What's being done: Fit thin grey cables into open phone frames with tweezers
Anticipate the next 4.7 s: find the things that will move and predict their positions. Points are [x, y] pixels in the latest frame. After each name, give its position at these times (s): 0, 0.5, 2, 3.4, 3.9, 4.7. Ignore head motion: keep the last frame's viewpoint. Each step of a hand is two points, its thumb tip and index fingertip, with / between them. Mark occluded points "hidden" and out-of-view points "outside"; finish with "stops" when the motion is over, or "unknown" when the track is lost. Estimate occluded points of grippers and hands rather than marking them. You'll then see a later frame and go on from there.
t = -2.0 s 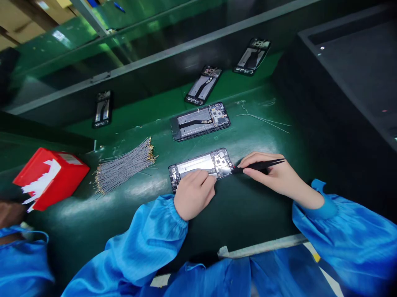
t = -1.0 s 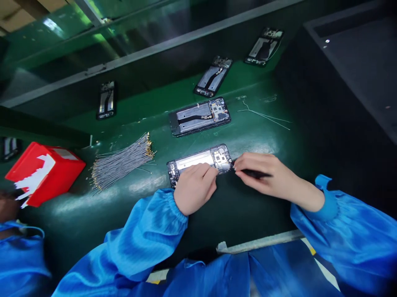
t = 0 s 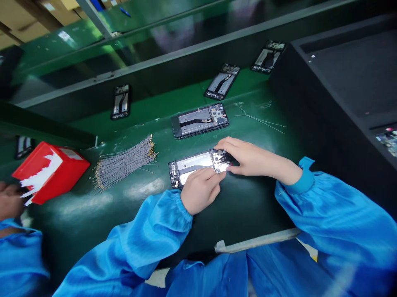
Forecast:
black tweezers: [225, 158] [223, 158] [220, 159] [209, 163] [206, 165] [204, 169]
open phone frame: [198, 167] [198, 166] [196, 166] [190, 169] stops
left hand: [219, 181]/[225, 175] [214, 179]/[221, 175] [206, 181]/[217, 176] [204, 173]/[203, 177] [202, 174]/[202, 179] [200, 183]/[200, 186]
right hand: [228, 166]/[214, 151] [228, 166]/[212, 153] [223, 170]/[211, 153] [217, 169]/[212, 160] [214, 171]/[208, 160] [217, 173]/[206, 162]

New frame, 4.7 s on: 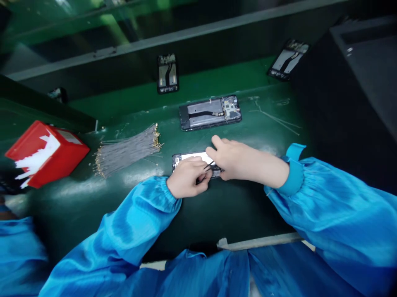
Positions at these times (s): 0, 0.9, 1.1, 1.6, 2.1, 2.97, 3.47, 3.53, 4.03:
open phone frame: [200, 166] [215, 75] [217, 52] [231, 46] [231, 46] [231, 46] [231, 46] hidden hidden
open phone frame: [167, 73] [167, 73] [167, 73] [176, 66] [182, 67] [181, 68] hidden hidden hidden
open phone frame: [288, 60] [288, 60] [288, 60] [300, 59] [288, 55] [267, 47] [259, 23] [255, 35] [244, 60]
left hand: [205, 180]/[204, 184] [204, 109]/[200, 96] [210, 73]/[203, 72] [190, 89]/[187, 76] [191, 92]/[192, 80] [191, 88]/[181, 73] outside outside outside
right hand: [223, 171]/[212, 159] [260, 71]/[266, 66] [268, 62]/[274, 58] [272, 58]/[280, 53] unknown

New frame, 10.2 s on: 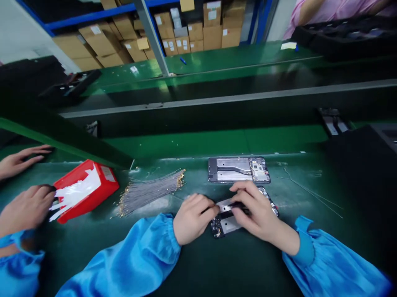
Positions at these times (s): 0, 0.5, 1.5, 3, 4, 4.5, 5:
black tweezers: [234, 205] [232, 199] [244, 204] [244, 201] [245, 201] [242, 218] [322, 210]
open phone frame: [243, 213] [244, 211] [254, 206] stops
thin grey cable: [181, 200] [181, 205] [182, 201] [186, 199] [187, 199] [188, 199] [208, 211]
left hand: [214, 212]/[220, 211] [207, 215]/[209, 216] [217, 206]/[216, 207] [218, 203]/[215, 209] [219, 204]/[214, 211] [218, 205]/[216, 210] [212, 210]/[214, 210]
right hand: [236, 206]/[233, 205] [233, 198]/[224, 197] [235, 207]/[232, 200] [234, 204]/[231, 199] [234, 205]/[231, 199] [231, 214]/[225, 211] [298, 206]/[299, 205]

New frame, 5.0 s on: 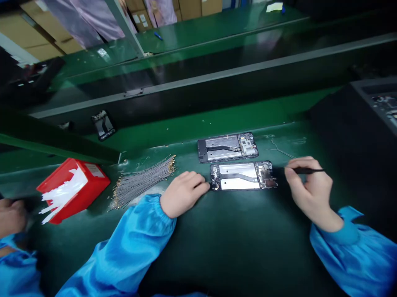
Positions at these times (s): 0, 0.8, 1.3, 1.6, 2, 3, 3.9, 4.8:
black tweezers: [304, 171] [286, 197] [284, 196] [284, 196] [285, 196] [279, 197] [255, 187] [246, 183]
open phone frame: [243, 176] [223, 180] stops
thin grey cable: [201, 189] [236, 201] [239, 194] [237, 194] [240, 194] [240, 193] hidden hidden
left hand: [205, 188]/[207, 188] [230, 202]/[229, 203] [232, 196]/[232, 197] [232, 197]/[232, 197] [232, 196]/[233, 196] [235, 192]/[233, 193] [234, 202]/[247, 197] [229, 196]/[238, 195]
right hand: [284, 171]/[285, 170] [269, 198]/[270, 193] [268, 198]/[268, 193] unknown

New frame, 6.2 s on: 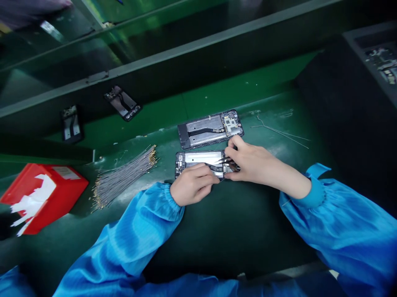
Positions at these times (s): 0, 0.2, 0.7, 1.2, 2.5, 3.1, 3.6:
black tweezers: [227, 161] [225, 162] [222, 166] [217, 168] hidden hidden hidden
open phone frame: [207, 165] [206, 165] [206, 165] [206, 166] [217, 181] [224, 77] [228, 74]
open phone frame with black end: [210, 130] [210, 130] [210, 130] [210, 130] [212, 129] [218, 124] [106, 215]
left hand: [213, 183]/[221, 183] [213, 182]/[221, 184] [210, 174]/[214, 177] [208, 174]/[212, 177] [210, 147]/[212, 116] [216, 139]/[214, 111] [119, 226]/[88, 210]
right hand: [228, 173]/[230, 159] [227, 172]/[229, 159] [226, 173]/[224, 163] [225, 172]/[221, 162] [230, 194]/[222, 175] [236, 81]/[238, 74] [210, 102]/[211, 101]

